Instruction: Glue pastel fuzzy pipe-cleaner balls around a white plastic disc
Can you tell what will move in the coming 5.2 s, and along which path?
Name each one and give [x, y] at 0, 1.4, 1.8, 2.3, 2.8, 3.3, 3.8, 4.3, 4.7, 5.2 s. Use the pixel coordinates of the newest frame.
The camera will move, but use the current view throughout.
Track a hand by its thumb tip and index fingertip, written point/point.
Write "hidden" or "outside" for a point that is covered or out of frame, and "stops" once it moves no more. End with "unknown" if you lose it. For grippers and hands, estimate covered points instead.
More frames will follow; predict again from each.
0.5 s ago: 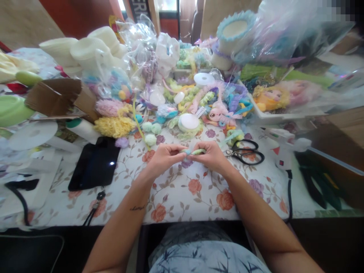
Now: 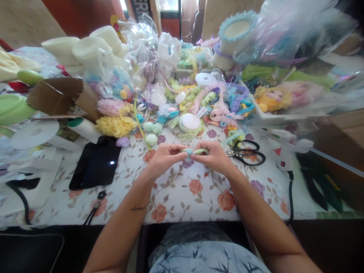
pastel green-blue fuzzy pipe cleaner: [192, 152] [192, 153] [192, 153] [192, 151] [191, 147] [191, 148] [191, 148] [190, 146] [185, 143] [187, 143]
left hand: [189, 154]/[190, 151] [191, 159]/[192, 153] [191, 159]/[193, 153] [191, 158]/[193, 150] [190, 154]/[190, 144] [190, 155]/[191, 144] [190, 154]/[191, 144] [187, 149]/[186, 142] [183, 145]/[180, 142] [187, 146]/[182, 135]
right hand: [190, 156]/[196, 157] [191, 157]/[199, 158] [191, 158]/[199, 157] [190, 157]/[195, 154] [190, 152]/[195, 150] [190, 153]/[194, 152] [189, 153]/[194, 151] [190, 151]/[193, 144] [187, 151]/[189, 146] [189, 153]/[192, 155]

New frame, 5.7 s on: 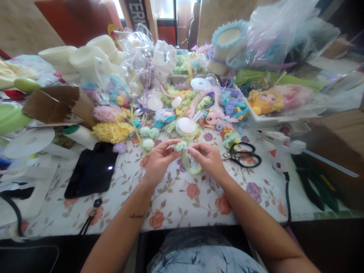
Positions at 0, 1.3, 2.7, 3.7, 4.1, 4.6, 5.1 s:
pastel green-blue fuzzy pipe cleaner: [183, 149] [184, 150] [174, 146] [172, 144] stops
black-handled scissors: [239, 155] [239, 155] [244, 166] [199, 173] [198, 173] stops
left hand: [183, 152]/[180, 142] [187, 153]/[183, 146] [173, 148]/[173, 142] [176, 147]/[170, 141] stops
right hand: [189, 150]/[189, 155] [188, 152]/[190, 156] [248, 171]/[253, 171] [191, 178]/[206, 180] stops

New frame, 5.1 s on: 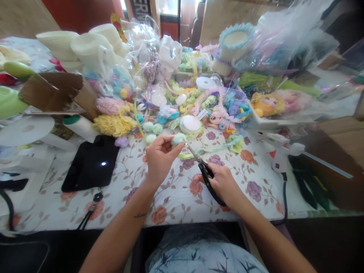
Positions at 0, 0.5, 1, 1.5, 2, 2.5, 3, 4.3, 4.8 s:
right hand: [195, 173]/[209, 179] [195, 175]/[209, 179] [195, 175]/[208, 182] [195, 173]/[209, 178] [196, 174]/[209, 178] [196, 175]/[210, 178] [196, 175]/[211, 178] [200, 171]/[216, 176] [199, 170]/[217, 176]

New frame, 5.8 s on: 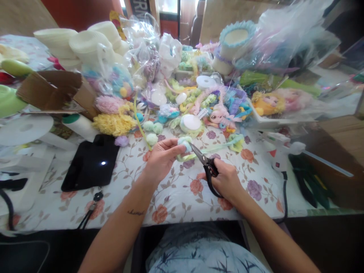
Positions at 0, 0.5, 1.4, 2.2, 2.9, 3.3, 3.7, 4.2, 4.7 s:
pastel green-blue fuzzy pipe cleaner: [185, 143] [186, 144] [187, 143] [191, 147] [190, 149] [188, 151] [188, 150] [190, 150] [195, 151]
black-handled scissors: [209, 165] [210, 165] [211, 165] [235, 169] stops
left hand: [187, 146]/[186, 144] [189, 147]/[187, 145] [188, 145]/[187, 143] [193, 149]/[192, 143] [190, 150]/[185, 138] [185, 143]/[186, 144] [41, 61]/[33, 53] [85, 70]/[83, 63] [193, 148]/[192, 145]
right hand: [200, 169]/[217, 175] [201, 170]/[219, 174] [203, 171]/[219, 174] [214, 156]/[212, 151] [200, 144]/[201, 147] [196, 152]/[193, 151] [200, 149]/[197, 151] [207, 143]/[205, 146] [203, 146]/[200, 149]

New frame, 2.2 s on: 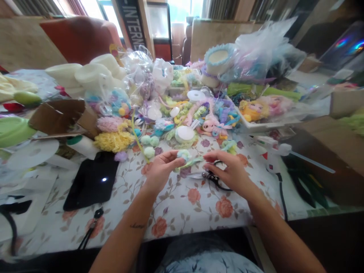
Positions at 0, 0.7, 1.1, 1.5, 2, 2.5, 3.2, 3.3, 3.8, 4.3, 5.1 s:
pastel green-blue fuzzy pipe cleaner: [184, 157] [184, 159] [182, 161] [183, 160] [185, 160] [190, 161] [176, 160] [169, 149] [188, 152] [188, 122] [192, 162]
left hand: [186, 159]/[185, 153] [185, 160]/[179, 149] [178, 154]/[180, 154] [53, 97]/[47, 92] [88, 100]/[87, 94] [188, 158]/[188, 154] [179, 151]/[178, 149] [167, 138]/[167, 138] [186, 143]/[189, 141] [182, 114]/[187, 111] [195, 164]/[192, 158]
right hand: [206, 164]/[204, 159] [192, 153]/[194, 156] [189, 161]/[187, 161] [193, 158]/[191, 160] [200, 152]/[198, 154] [197, 155]/[195, 158] [190, 178]/[191, 165] [191, 180]/[192, 166] [190, 172]/[189, 154] [215, 136]/[212, 137] [193, 169]/[199, 168]

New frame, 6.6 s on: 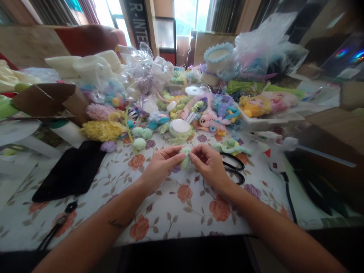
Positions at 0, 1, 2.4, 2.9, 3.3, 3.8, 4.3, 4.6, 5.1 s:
pastel green-blue fuzzy pipe cleaner: [185, 155] [179, 151] [179, 152] [179, 152] [179, 152] [178, 151] [179, 152] [179, 152] [175, 146]
white hot glue gun: [278, 146] [278, 146] [215, 167] [215, 168] [214, 169] [214, 168] [215, 168] [214, 166] [258, 156]
left hand: [186, 153]/[188, 148] [178, 146]/[178, 142] [179, 146]/[179, 143] [179, 146]/[179, 143] [178, 145]/[178, 142] [177, 145]/[176, 142] [179, 147]/[179, 144] [178, 146]/[177, 143] [173, 140]/[170, 138]
right hand: [190, 155]/[192, 159] [267, 151]/[276, 162] [202, 177]/[197, 184] [201, 177]/[200, 189] [200, 178]/[200, 191] [200, 178]/[201, 192] [201, 176]/[199, 186] [200, 176]/[196, 177] [241, 160]/[233, 164]

